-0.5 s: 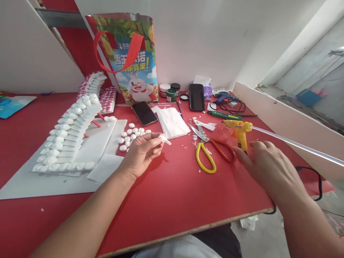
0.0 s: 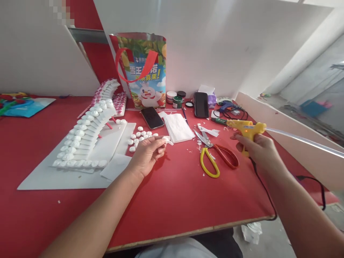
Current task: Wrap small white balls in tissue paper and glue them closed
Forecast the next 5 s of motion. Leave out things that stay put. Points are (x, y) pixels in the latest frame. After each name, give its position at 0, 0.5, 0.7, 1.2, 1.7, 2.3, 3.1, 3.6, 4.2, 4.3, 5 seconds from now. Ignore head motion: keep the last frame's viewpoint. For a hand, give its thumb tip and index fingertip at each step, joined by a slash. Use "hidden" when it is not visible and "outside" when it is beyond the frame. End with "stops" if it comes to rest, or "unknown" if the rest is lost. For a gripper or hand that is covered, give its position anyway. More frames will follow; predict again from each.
yellow hot glue gun: (248, 133) (192, 145) (191, 146) (191, 147) (192, 147) (193, 147) (242, 138) stops
right hand: (233, 135)/(235, 139) (184, 147)/(190, 160) (182, 147)/(191, 163) (182, 149)/(191, 165) (182, 150)/(194, 167) (182, 150)/(192, 164) (230, 140)/(240, 148) (244, 160)/(245, 152) (178, 141)/(171, 136) (177, 143)/(170, 137) (180, 146)/(166, 141)

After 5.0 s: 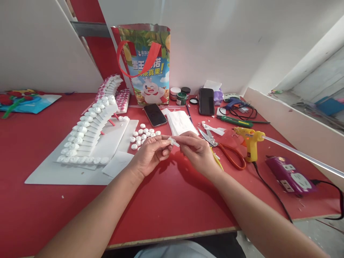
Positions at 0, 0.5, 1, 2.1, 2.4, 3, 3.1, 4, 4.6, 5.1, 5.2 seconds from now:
scissors with yellow and red handles: (215, 145) (215, 145) (215, 145) (215, 145) (215, 145) (215, 145) (215, 145) (216, 150) (210, 156) (192, 153) (191, 153)
right hand: (184, 146)/(169, 140) (188, 143)/(173, 135) (186, 145)/(170, 143) (178, 146)/(178, 141) (179, 147)/(180, 143) (182, 148)/(180, 144) (182, 149)/(179, 145) (218, 160)/(223, 155) (197, 171)/(206, 154) (177, 171)/(190, 151) (177, 170)/(190, 151)

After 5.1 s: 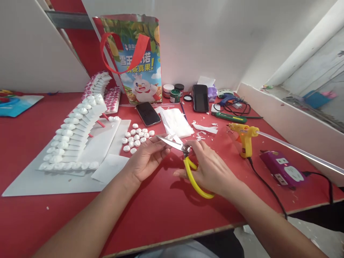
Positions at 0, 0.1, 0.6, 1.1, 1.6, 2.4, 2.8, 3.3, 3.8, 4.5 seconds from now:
small tissue-wrapped white ball: (168, 138) (168, 138) (169, 138) (170, 141) (178, 148) (187, 153) (181, 148) (176, 145) (178, 147) (177, 150)
scissors with yellow and red handles: (187, 152) (186, 152) (186, 153) (187, 156) (195, 161) (205, 171) (218, 150) (200, 160) (197, 162) (199, 165)
left hand: (169, 143)/(165, 138) (169, 143)/(166, 138) (171, 143)/(166, 139) (172, 143)/(167, 139) (181, 150)/(177, 149) (187, 155)/(183, 152) (181, 151)/(179, 144) (177, 147)/(175, 142) (177, 149)/(177, 144) (178, 149)/(178, 149)
right hand: (173, 172)/(185, 150) (172, 171)/(185, 150) (172, 168)/(184, 152) (174, 167)/(185, 155) (177, 180)/(191, 160) (192, 176)/(201, 170) (204, 156)/(210, 153) (184, 180)/(196, 155) (180, 181)/(192, 158) (188, 175)/(196, 162)

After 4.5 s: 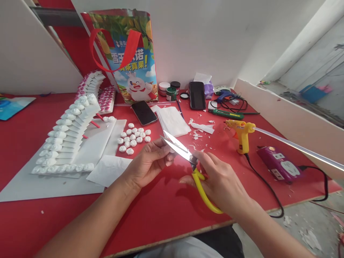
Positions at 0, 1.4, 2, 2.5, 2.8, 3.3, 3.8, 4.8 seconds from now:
small tissue-wrapped white ball: (173, 148) (175, 144) (174, 147) (178, 150) (180, 152) (179, 150) (181, 153) (178, 150)
scissors with yellow and red handles: (195, 163) (193, 161) (194, 163) (198, 167) (200, 169) (210, 169) (202, 168) (217, 140)
left hand: (173, 147)/(173, 148) (174, 147)/(171, 139) (175, 148)/(171, 142) (178, 151)/(175, 145) (179, 152)/(176, 148) (181, 151)/(180, 147) (180, 154)/(181, 149) (177, 152)/(179, 144)
right hand: (184, 173)/(193, 160) (175, 178)/(190, 158) (180, 172)/(192, 161) (187, 172)/(195, 166) (190, 174)/(199, 167) (195, 176)/(204, 168) (186, 189)/(198, 164) (214, 147)/(218, 144)

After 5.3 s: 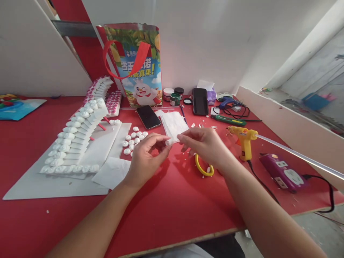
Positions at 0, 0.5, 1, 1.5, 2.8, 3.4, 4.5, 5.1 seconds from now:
small tissue-wrapped white ball: (168, 143) (169, 149) (171, 146) (171, 146) (172, 147) (173, 147) (174, 147) (170, 143)
left hand: (173, 146)/(173, 141) (174, 153)/(182, 148) (173, 147)/(174, 145) (172, 143)/(170, 148) (172, 149)/(175, 146) (175, 149)/(176, 146) (176, 151)/(175, 144) (172, 144)/(170, 145)
right hand: (177, 137)/(180, 144) (170, 150)/(175, 153) (178, 135)/(173, 145) (171, 147)/(168, 144) (173, 148)/(176, 149) (176, 140)/(179, 148) (173, 143)/(179, 152) (175, 144)/(176, 144)

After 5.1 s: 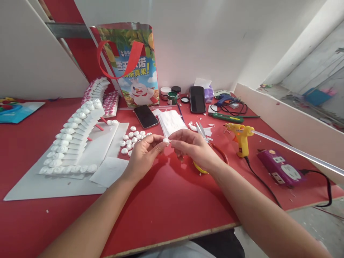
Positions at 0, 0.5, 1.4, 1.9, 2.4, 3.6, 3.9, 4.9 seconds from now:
small tissue-wrapped white ball: (166, 141) (166, 141) (160, 146) (146, 146) (146, 144) hidden hidden hidden
white tissue sheet: (173, 122) (173, 122) (173, 122) (173, 122) (173, 122) (178, 129) (180, 134) (178, 155)
left hand: (168, 142)/(166, 143) (168, 143)/(166, 144) (159, 145)/(162, 146) (147, 146)/(146, 145) (147, 144)/(145, 143) (162, 140)/(161, 138) (163, 137)/(151, 121) (169, 144)/(166, 144)
right hand: (170, 142)/(172, 142) (167, 149)/(165, 141) (166, 149)/(164, 147) (168, 150)/(167, 148) (169, 149)/(169, 150) (188, 127)/(189, 129) (195, 127)/(196, 127) (172, 145)/(179, 147)

